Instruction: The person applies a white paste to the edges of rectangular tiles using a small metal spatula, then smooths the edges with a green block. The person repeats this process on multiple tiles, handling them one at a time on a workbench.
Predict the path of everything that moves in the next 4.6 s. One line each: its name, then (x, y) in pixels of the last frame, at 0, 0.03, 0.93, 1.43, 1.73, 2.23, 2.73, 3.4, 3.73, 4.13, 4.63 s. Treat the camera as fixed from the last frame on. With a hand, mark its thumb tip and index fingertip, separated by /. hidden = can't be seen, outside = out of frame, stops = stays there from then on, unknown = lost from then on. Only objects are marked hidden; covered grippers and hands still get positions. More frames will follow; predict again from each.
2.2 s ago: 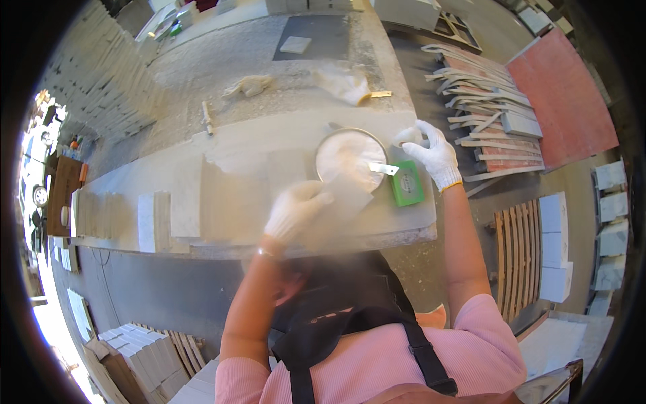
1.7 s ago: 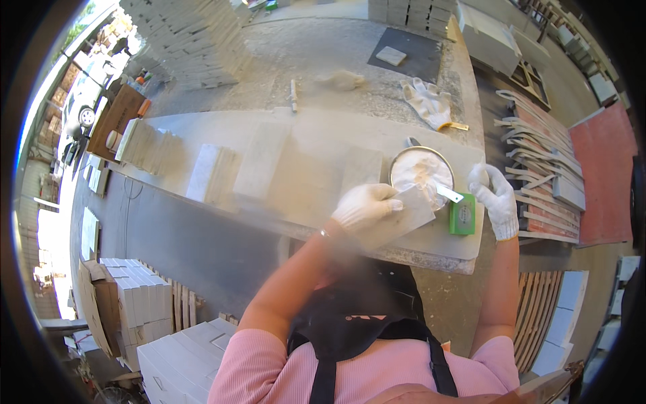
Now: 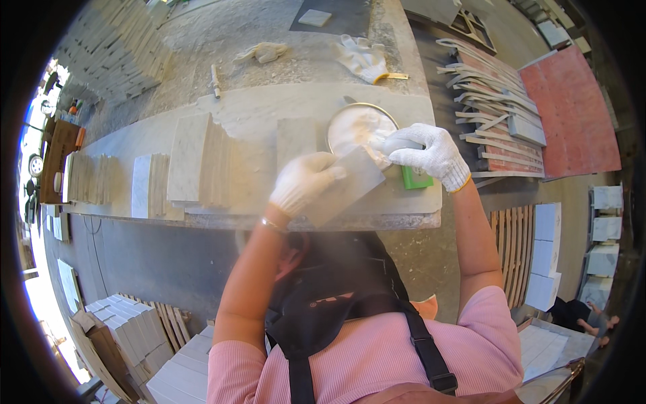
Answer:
rectangular grey marble tile: (345, 185) (345, 185) (345, 189) (356, 182) (350, 177) stops
small metal spatula: (397, 149) (397, 149) (397, 149) (397, 149) (396, 148) (386, 134) (390, 133) (389, 135) (389, 136) (392, 138) (396, 144)
small white squeeze bottle: (398, 144) (398, 144) (425, 105) (414, 117) stops
left hand: (342, 173)/(338, 168) (343, 174)/(337, 169) (341, 172)/(337, 168) (348, 161)/(354, 165) (343, 170)/(336, 159) stops
right hand: (394, 157)/(392, 143) (394, 157)/(392, 144) (420, 113)/(423, 98) (423, 126)/(429, 113) (402, 154)/(404, 145) (402, 136)/(398, 132) (414, 137)/(405, 128) (413, 143)/(407, 130) (413, 142)/(407, 129) (409, 139)/(405, 130) (411, 122)/(420, 113)

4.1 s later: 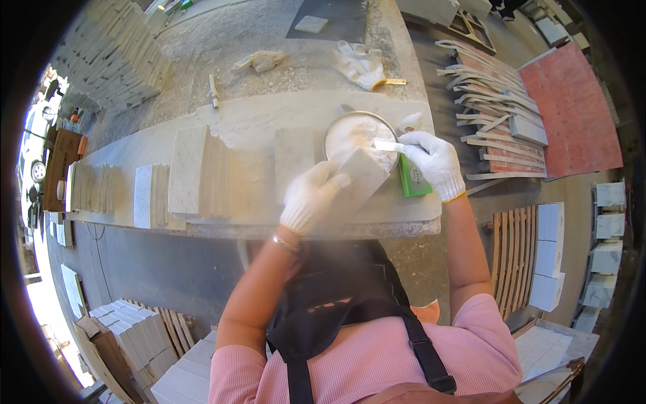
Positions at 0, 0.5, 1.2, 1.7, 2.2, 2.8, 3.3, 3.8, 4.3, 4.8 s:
small white squeeze bottle: (411, 122) (415, 120) (406, 148) (400, 148) (398, 148) (415, 120) (398, 115) stops
right hand: (407, 146)/(404, 137) (409, 128)/(419, 119) (398, 164)/(394, 141) (396, 161)/(389, 145) (391, 162)/(387, 145) (409, 133)/(410, 114) (396, 128)/(397, 114) (399, 151)/(402, 144) (402, 141)/(399, 134) (405, 144)/(398, 138)

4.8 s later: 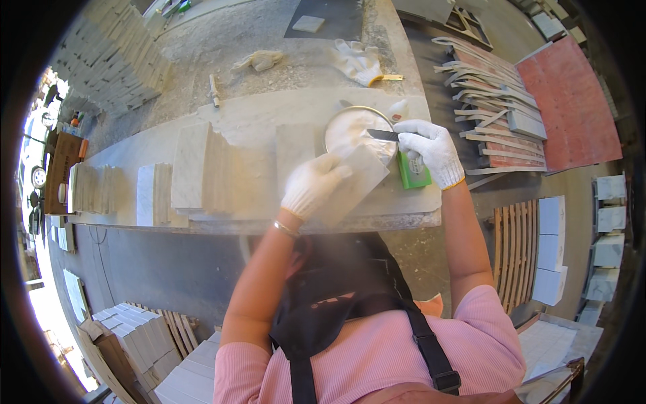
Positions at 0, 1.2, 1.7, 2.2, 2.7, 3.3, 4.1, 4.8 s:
rectangular grey marble tile: (349, 183) (330, 191) (338, 223) (386, 211) (417, 202) (416, 197) stops
small metal spatula: (385, 135) (405, 197) (404, 177) (435, 153) (457, 198) (439, 199) (433, 202) (434, 199)
green rectangular block: (414, 168) (414, 168) (414, 168) (423, 136) stops
left hand: (347, 170)/(340, 170) (333, 165)/(344, 171) (337, 206)/(339, 206) (396, 199)/(387, 193) (424, 187)/(421, 187) (420, 188)/(427, 170) stops
right hand: (404, 137)/(396, 131) (423, 204)/(422, 197) (418, 184)/(413, 176) (447, 165)/(443, 161) (465, 211)/(464, 204) (451, 207)/(449, 198) (443, 218)/(444, 207) (447, 211)/(445, 201)

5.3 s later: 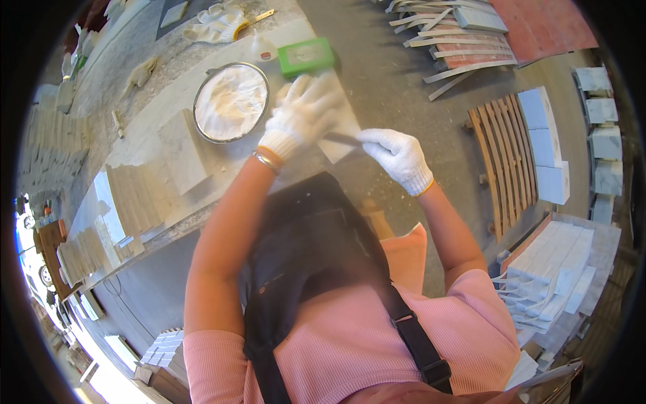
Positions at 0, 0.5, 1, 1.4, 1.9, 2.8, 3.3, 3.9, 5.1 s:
rectangular grey marble tile: (327, 130) (327, 130) (318, 132) (317, 133) (317, 135) (323, 138) (301, 115) (274, 117) (274, 119)
small metal spatula: (345, 139) (369, 131) (345, 114) (345, 119) (342, 121) (354, 107) (372, 90) (274, 114) (255, 129)
left hand: (330, 115)/(336, 97) (326, 119)/(324, 98) (332, 157)/(312, 112) (335, 162)/(315, 110) (334, 163)/(315, 113) (333, 157)/(334, 119) (304, 126)/(304, 103) (280, 127)/(279, 98) (279, 120)/(280, 105)
right hand: (367, 147)/(362, 136) (388, 147)/(387, 125) (365, 125)/(363, 112) (364, 129)/(361, 119) (363, 131)/(359, 121) (368, 123)/(364, 110) (385, 103)/(380, 96) (299, 94)/(281, 90) (284, 105)/(257, 104)

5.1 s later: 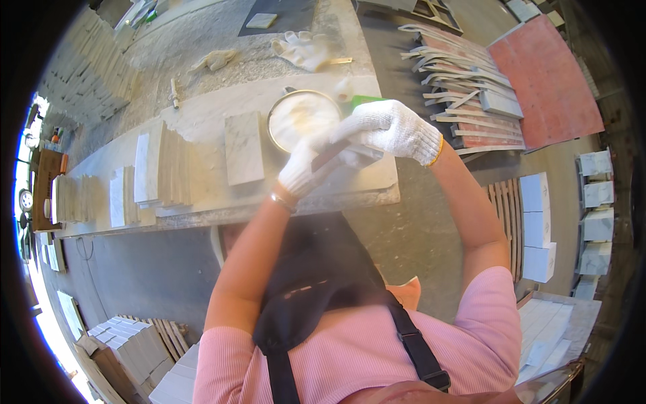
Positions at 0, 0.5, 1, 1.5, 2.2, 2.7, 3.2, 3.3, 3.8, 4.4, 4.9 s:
rectangular grey marble tile: (346, 150) (348, 149) (348, 149) (349, 152) (350, 153) (349, 153) (352, 157) (352, 157) (352, 156) (347, 161) (355, 161)
small metal spatula: (331, 153) (343, 151) (356, 155) (359, 142) (366, 131) (360, 157) (361, 152) (360, 151) (369, 142) (334, 155) (392, 148)
left hand: (351, 153)/(354, 141) (346, 160)/(357, 135) (350, 161)/(352, 141) (351, 160)/(352, 133) (354, 161)/(352, 141) (348, 158)/(353, 139) (355, 165)/(353, 143) (356, 165)/(352, 143) (357, 166)/(356, 147) (349, 163)/(350, 147) (352, 170)/(354, 154)
right hand: (361, 143)/(341, 134) (368, 145)/(353, 135) (385, 153)/(369, 142) (386, 153)/(374, 137) (393, 149)/(379, 134) (388, 154)/(369, 143) (388, 160)/(375, 144) (388, 161)/(377, 144) (390, 161)/(383, 142) (358, 173)/(354, 145) (407, 172)/(403, 148)

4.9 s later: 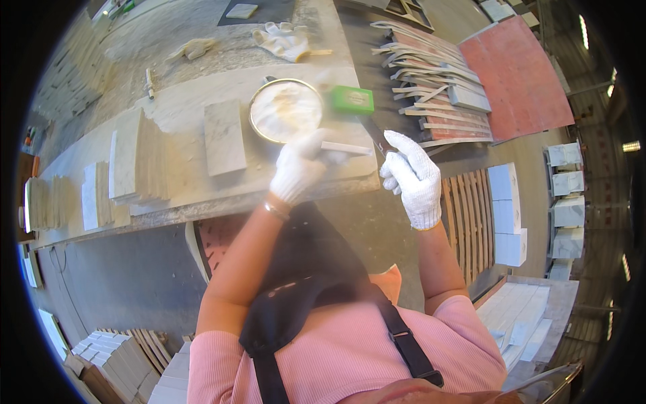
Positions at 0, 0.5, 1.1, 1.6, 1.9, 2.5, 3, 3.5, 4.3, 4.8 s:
small metal spatula: (376, 135) (350, 135) (366, 139) (359, 138) (353, 139) (360, 140) (374, 141) (353, 137) (345, 134) (342, 142)
right hand: (392, 158)/(387, 135) (358, 163)/(356, 140) (377, 164)/(376, 140) (365, 165)/(366, 143) (360, 164)/(361, 141) (366, 165)/(366, 143) (380, 171)/(382, 145) (363, 168)/(367, 143) (361, 165)/(363, 141) (359, 166)/(360, 145)

